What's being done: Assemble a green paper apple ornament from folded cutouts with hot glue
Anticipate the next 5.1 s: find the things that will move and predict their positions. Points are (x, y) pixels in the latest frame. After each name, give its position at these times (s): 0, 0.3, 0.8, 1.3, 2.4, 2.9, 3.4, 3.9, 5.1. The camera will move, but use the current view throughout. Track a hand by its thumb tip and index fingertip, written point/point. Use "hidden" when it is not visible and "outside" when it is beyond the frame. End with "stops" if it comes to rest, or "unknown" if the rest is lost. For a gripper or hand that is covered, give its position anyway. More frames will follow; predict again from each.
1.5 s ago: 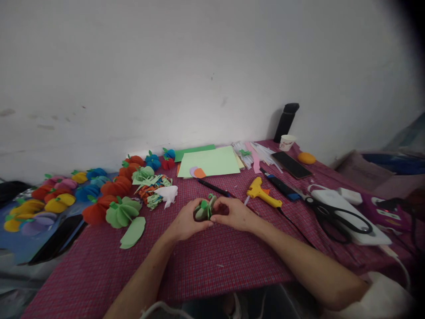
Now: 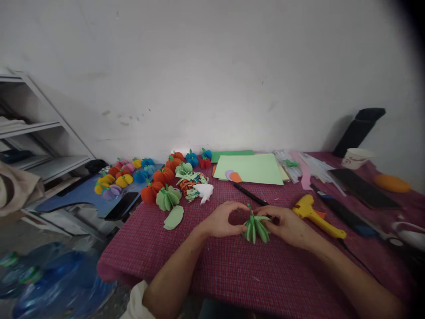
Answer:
light green paper apple ornament: (255, 228) (254, 226) (256, 223) (255, 216) (255, 217) (255, 214) (249, 217) (254, 221) (246, 215)
left hand: (246, 230)/(250, 209) (245, 228)/(248, 199) (240, 220)/(250, 203) (243, 214)/(244, 208) (260, 229)/(249, 201) (254, 224)/(246, 199) (246, 220)/(249, 204) (249, 220)/(252, 213) (239, 210)/(243, 207)
right hand: (263, 221)/(254, 221) (260, 220)/(253, 221) (259, 214)/(254, 215) (262, 209)/(258, 209) (263, 210)/(256, 208) (261, 209)/(256, 207) (259, 212)/(254, 211) (256, 215)/(254, 203) (259, 215)/(254, 203)

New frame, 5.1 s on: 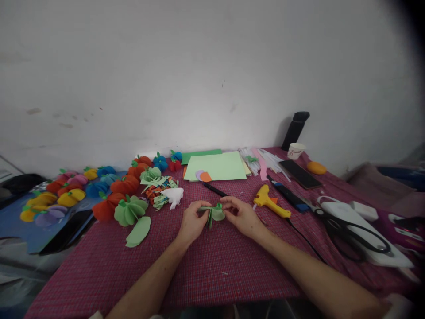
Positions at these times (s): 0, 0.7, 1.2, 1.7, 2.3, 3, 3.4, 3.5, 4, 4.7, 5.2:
light green paper apple ornament: (214, 214) (212, 215) (218, 220) (221, 221) (218, 222) (223, 219) (222, 220) (223, 221) (219, 223) (223, 222) (224, 222)
left hand: (208, 210)/(211, 206) (208, 209)/(210, 208) (213, 215)/(215, 212) (214, 215)/(215, 213) (210, 207)/(215, 211) (217, 213)/(218, 212) (215, 212)/(217, 216) (215, 212)/(216, 217) (213, 215)/(216, 219) (215, 214)/(218, 218) (216, 212)/(219, 218)
right hand: (226, 212)/(220, 201) (222, 216)/(222, 207) (221, 221)/(213, 213) (223, 217)/(217, 215) (223, 217)/(216, 216) (226, 213)/(225, 217) (226, 215)/(219, 211) (226, 213)/(219, 204) (217, 217)/(209, 202) (219, 204)/(214, 206) (218, 200)/(218, 203)

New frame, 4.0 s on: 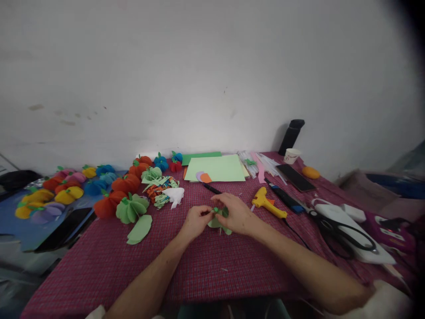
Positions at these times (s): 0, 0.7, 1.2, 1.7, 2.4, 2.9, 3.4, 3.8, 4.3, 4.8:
light green paper apple ornament: (220, 222) (223, 221) (225, 220) (226, 221) (227, 222) (219, 214) (218, 220) (218, 220) (217, 216) (217, 208)
left hand: (214, 213)/(216, 218) (217, 212)/(218, 217) (217, 211)/(220, 216) (218, 211)/(221, 216) (219, 212)/(223, 211) (213, 205)/(217, 205) (213, 206)/(216, 204) (210, 202)/(213, 202) (202, 198)/(205, 197) (220, 217)/(216, 214)
right hand: (218, 216)/(211, 201) (220, 203)/(216, 205) (219, 199)/(219, 202) (219, 198)/(217, 200) (221, 196)/(216, 197) (230, 221)/(223, 208) (226, 214)/(225, 218) (227, 213)/(224, 217) (228, 211)/(225, 214) (225, 211)/(224, 211)

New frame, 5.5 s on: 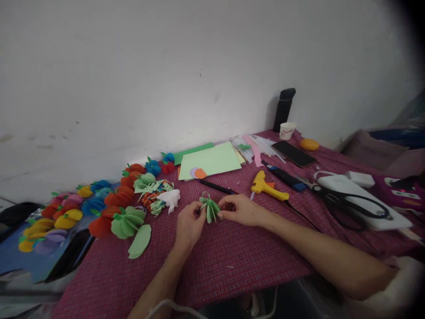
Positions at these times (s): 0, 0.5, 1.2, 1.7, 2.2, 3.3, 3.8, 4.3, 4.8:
left hand: (205, 208)/(207, 209) (201, 209)/(205, 210) (208, 210)/(207, 213) (204, 210)/(204, 212) (202, 207)/(201, 209) (214, 215)/(210, 209) (214, 214)/(208, 207) stops
right hand: (220, 214)/(219, 213) (221, 211)/(220, 213) (221, 209)/(220, 213) (221, 209)/(220, 213) (223, 202)/(222, 208) (226, 206)/(224, 205) (228, 205)/(225, 205) (228, 204)/(223, 205) (229, 205)/(221, 210)

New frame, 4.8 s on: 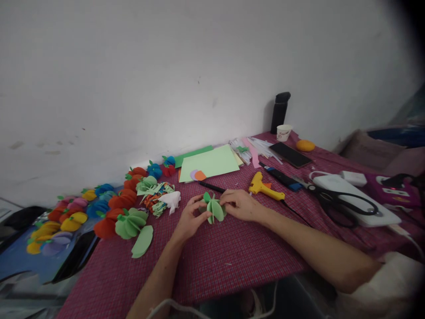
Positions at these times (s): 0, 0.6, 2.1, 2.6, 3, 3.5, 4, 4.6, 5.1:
light green paper apple ornament: (214, 208) (214, 206) (206, 218) stops
left hand: (210, 212)/(210, 208) (208, 212)/(208, 213) (196, 213)/(199, 211) (206, 221)/(202, 221) (200, 213)/(201, 213) (200, 213)/(203, 214) (200, 213)/(203, 213) stops
right hand: (226, 205)/(220, 209) (222, 207)/(224, 211) (222, 219)/(216, 222) (222, 217)/(216, 217) (222, 221)/(218, 220) (217, 227)/(210, 214) (218, 227)/(208, 216) (217, 224)/(208, 216) (218, 220)/(209, 209)

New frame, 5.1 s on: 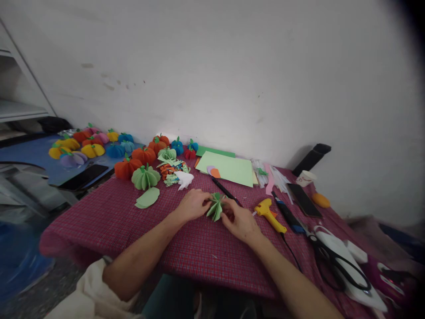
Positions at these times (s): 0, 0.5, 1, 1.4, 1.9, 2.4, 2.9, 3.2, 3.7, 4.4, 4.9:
left hand: (211, 203)/(213, 202) (211, 203)/(213, 202) (212, 203)/(213, 202) (212, 208)/(214, 201) (209, 201)/(210, 201) (206, 200)/(210, 203) (215, 211)/(214, 212) (222, 215)/(212, 215) (209, 203)/(208, 203) (211, 209)/(209, 209) (207, 204)/(209, 207)
right hand: (224, 215)/(221, 202) (224, 216)/(216, 211) (222, 217)/(220, 214) (223, 215)/(221, 215) (224, 217)/(222, 219) (219, 228)/(212, 221) (233, 212)/(232, 215) (229, 217)/(232, 221) (218, 226)/(215, 221) (220, 224)/(215, 207) (221, 223)/(217, 202)

